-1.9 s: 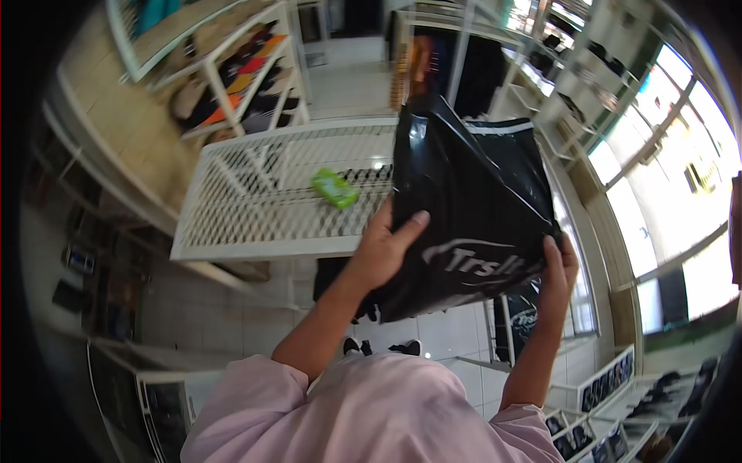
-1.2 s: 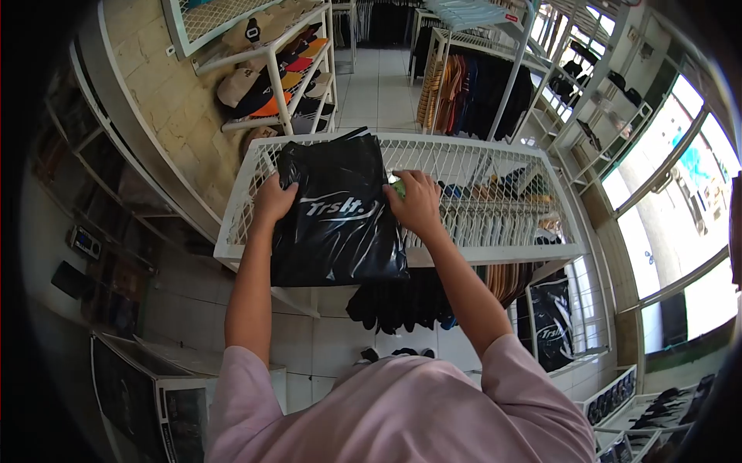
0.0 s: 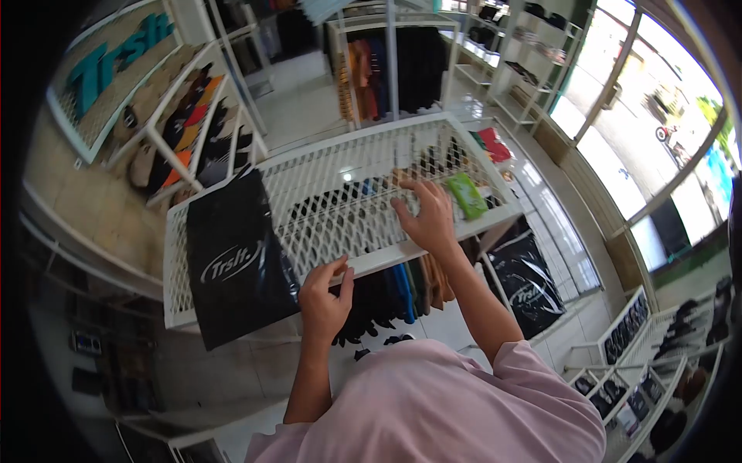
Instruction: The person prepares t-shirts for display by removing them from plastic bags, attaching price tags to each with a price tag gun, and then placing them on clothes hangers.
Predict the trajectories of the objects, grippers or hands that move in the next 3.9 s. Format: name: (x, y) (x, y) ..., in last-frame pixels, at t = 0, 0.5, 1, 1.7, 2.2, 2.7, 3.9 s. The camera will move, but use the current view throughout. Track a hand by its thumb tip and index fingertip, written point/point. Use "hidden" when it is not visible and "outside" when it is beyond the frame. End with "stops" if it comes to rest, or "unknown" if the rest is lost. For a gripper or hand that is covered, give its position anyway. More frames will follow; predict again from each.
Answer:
black plastic bag with Trslt. logo: (235, 259) (234, 262) (225, 261) (311, 220) (319, 220) (300, 222) (229, 289)
black t-shirt with printed lettering: hidden hidden hidden hidden hidden (407, 206) (410, 185)
left hand: (350, 272)/(345, 260) (263, 319)/(271, 325) (204, 314)/(199, 309) (234, 216)/(229, 206) (244, 251)/(237, 252) (214, 251)/(215, 255) (180, 352)/(174, 350)
right hand: (396, 203)/(404, 185) (243, 185)/(242, 172) (229, 168)/(233, 165) (380, 204)/(388, 205) (391, 210)/(393, 202) (385, 193)/(396, 193) (243, 329)/(238, 301)

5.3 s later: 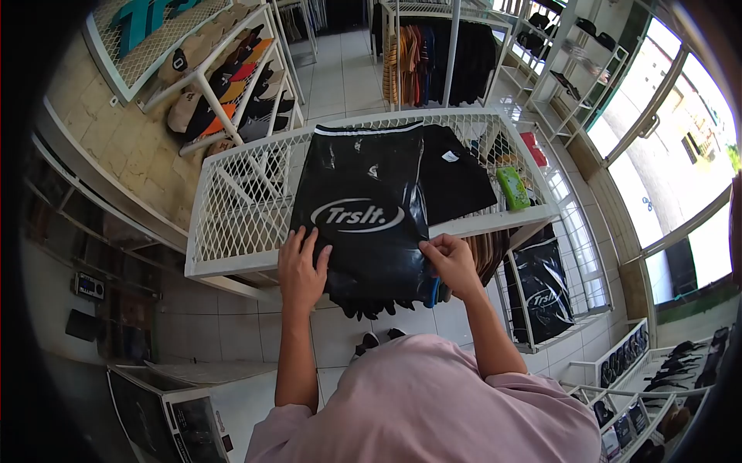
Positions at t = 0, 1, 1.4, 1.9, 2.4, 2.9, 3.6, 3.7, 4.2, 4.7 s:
black plastic bag with Trslt. logo: (363, 208) (370, 206) (371, 204) (375, 206) (382, 208) (269, 282) (130, 431) (119, 434) (131, 414) (149, 419)
left hand: (327, 247)/(313, 231) (400, 193)/(394, 173) (304, 225)/(289, 226) (311, 231)/(300, 232) (318, 238)/(311, 241) (239, 331)/(244, 323) unknown
right hand: (421, 245)/(425, 253) (439, 216)/(447, 221) (435, 201)/(445, 203) (433, 201)/(438, 202) (437, 210)/(442, 208) (331, 264)/(335, 259) (89, 377)/(87, 372) (74, 381)/(72, 376) (107, 377)/(110, 370) (121, 385)/(123, 377)

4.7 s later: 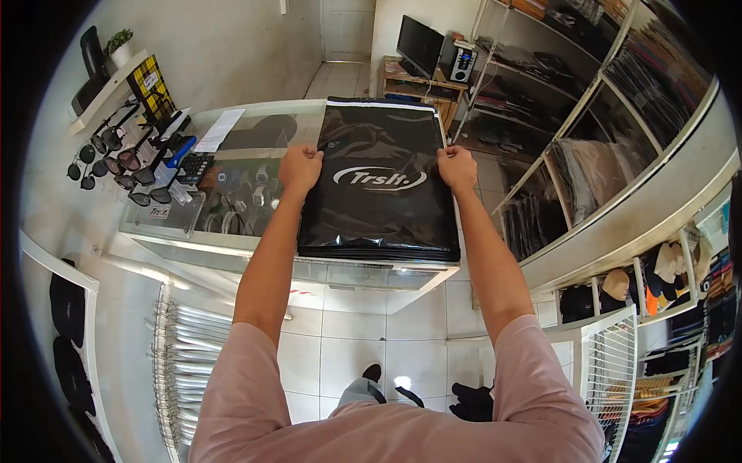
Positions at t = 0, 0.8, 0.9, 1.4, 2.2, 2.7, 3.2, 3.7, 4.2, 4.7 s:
black plastic bag with Trslt. logo: (379, 177) (382, 180) (382, 180) (388, 186) (520, 316) stops
black t-shirt with printed lettering: outside outside outside outside outside outside outside outside (564, 462) outside
left hand: (321, 154)/(314, 153) (348, 217)/(345, 195) (348, 214)/(344, 192) (318, 231)/(310, 212) outside (607, 436)/(613, 431) (583, 444)/(590, 433) (582, 459)/(581, 451) (608, 449)/(604, 443) (652, 438)/(644, 439)
right hand: (440, 151)/(446, 155) (389, 220)/(408, 195) (419, 223)/(441, 203) (438, 236)/(457, 219) outside outside outside outside outside unknown

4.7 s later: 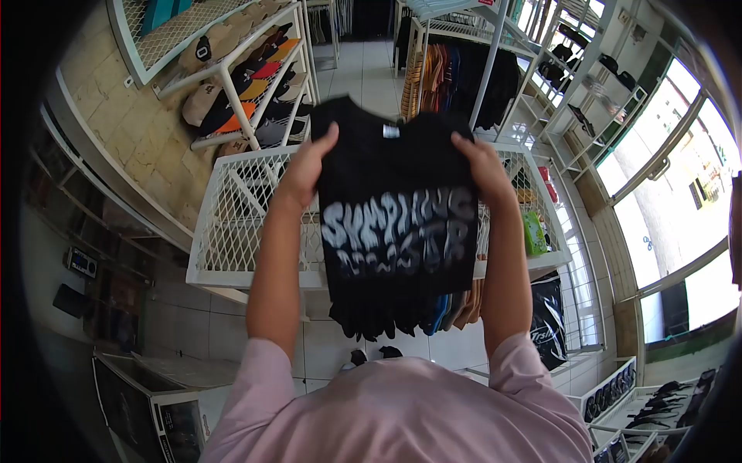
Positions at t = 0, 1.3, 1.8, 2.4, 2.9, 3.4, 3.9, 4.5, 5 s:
black t-shirt with printed lettering: (397, 208) (387, 182) (390, 244) (378, 260) (393, 256) (439, 247) (407, 225) (375, 213) (376, 201)
left hand: (335, 125)/(350, 134) (344, 206)/(328, 200) (337, 200)/(323, 196) (342, 266)/(329, 232) (379, 264)/(368, 244) (434, 171)/(424, 167) (369, 147)/(374, 149) (354, 160)/(364, 155) (365, 158)/(366, 155)
right hand: (454, 134)/(445, 143) (441, 198)/(451, 200) (447, 192)/(458, 188) (440, 263)/(456, 240) (439, 296)/(453, 290) (431, 287)/(448, 290) (387, 303)/(396, 283) (399, 149)/(400, 145) (436, 112)/(430, 116)

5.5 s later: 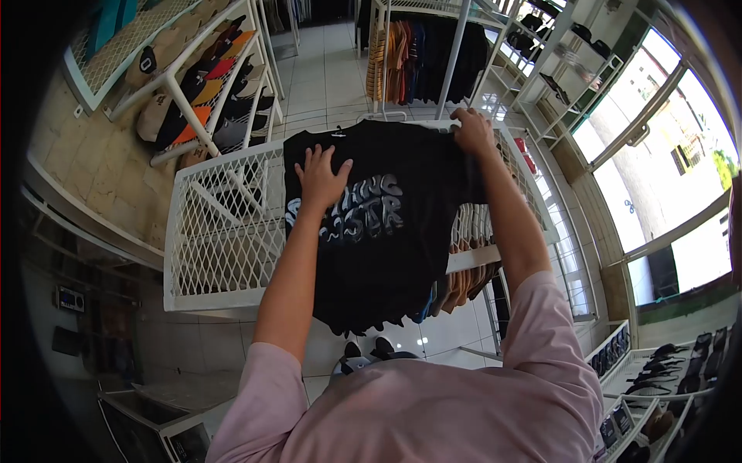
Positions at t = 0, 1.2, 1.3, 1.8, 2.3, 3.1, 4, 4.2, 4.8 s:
black t-shirt with printed lettering: (377, 218) (376, 245) (376, 247) (360, 244) (363, 236) (400, 227) (353, 212) (356, 226) (361, 239)
left hand: (348, 162)/(329, 147) (286, 308)/(300, 303) (288, 311)/(303, 307) (308, 323)/(313, 327) (318, 335)/(303, 319) (360, 155)/(355, 150) (219, 114)/(205, 119) (238, 147)/(223, 143) (331, 300)/(330, 306)
right hand: (454, 123)/(457, 113) (471, 265)/(460, 259) (468, 271)/(467, 270) (375, 240)/(387, 228) (290, 175)/(298, 169) (411, 171)/(427, 164) (414, 162)/(426, 164) (413, 165)/(426, 164) (460, 265)/(471, 262)

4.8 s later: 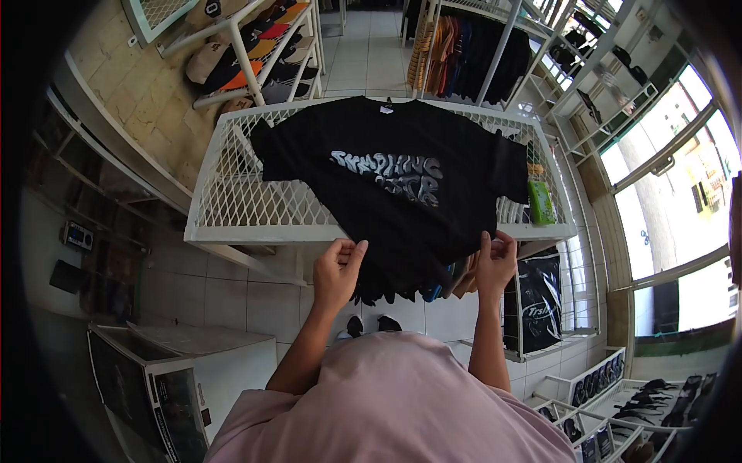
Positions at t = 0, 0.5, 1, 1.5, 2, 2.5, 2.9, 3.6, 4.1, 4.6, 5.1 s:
black t-shirt with printed lettering: (400, 191) (388, 200) (391, 210) (393, 211) (393, 188) (385, 158) (385, 169) (385, 172) (391, 182) (390, 182) (387, 176)
left hand: (363, 243)/(358, 251) (252, 255)/(259, 258) (297, 259)/(306, 256) (286, 219)/(298, 211) (268, 122)/(288, 122) (292, 76)/(293, 92) (300, 127)/(295, 131) (279, 205)/(285, 202) (276, 238)/(280, 253) (275, 249)/(281, 256) (293, 269)/(301, 275)
right hand: (486, 234)/(496, 234) (500, 234)/(498, 235) (490, 236)/(492, 241) (505, 203)/(495, 206) (523, 128)/(505, 135) (477, 94)/(471, 102) (462, 122)/(463, 130) (499, 209)/(508, 188) (501, 233)/(509, 223) (500, 254)/(517, 232) (478, 272)/(495, 251)

